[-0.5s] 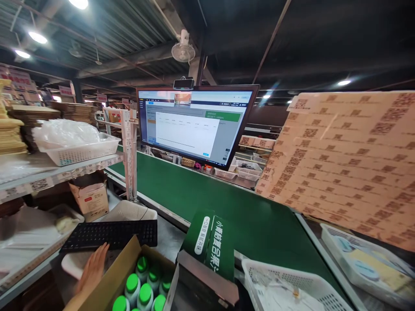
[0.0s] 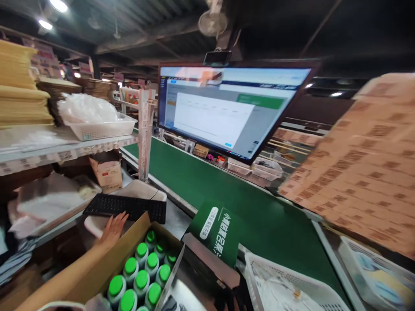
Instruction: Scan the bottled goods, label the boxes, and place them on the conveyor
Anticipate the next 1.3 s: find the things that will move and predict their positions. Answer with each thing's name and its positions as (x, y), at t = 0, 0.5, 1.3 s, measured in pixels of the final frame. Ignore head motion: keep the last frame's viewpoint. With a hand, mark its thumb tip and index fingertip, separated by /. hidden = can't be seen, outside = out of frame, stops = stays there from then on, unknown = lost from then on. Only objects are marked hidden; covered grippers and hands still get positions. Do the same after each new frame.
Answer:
left hand: (128, 233)/(133, 216) (140, 215)/(141, 204) (141, 214)/(142, 201)

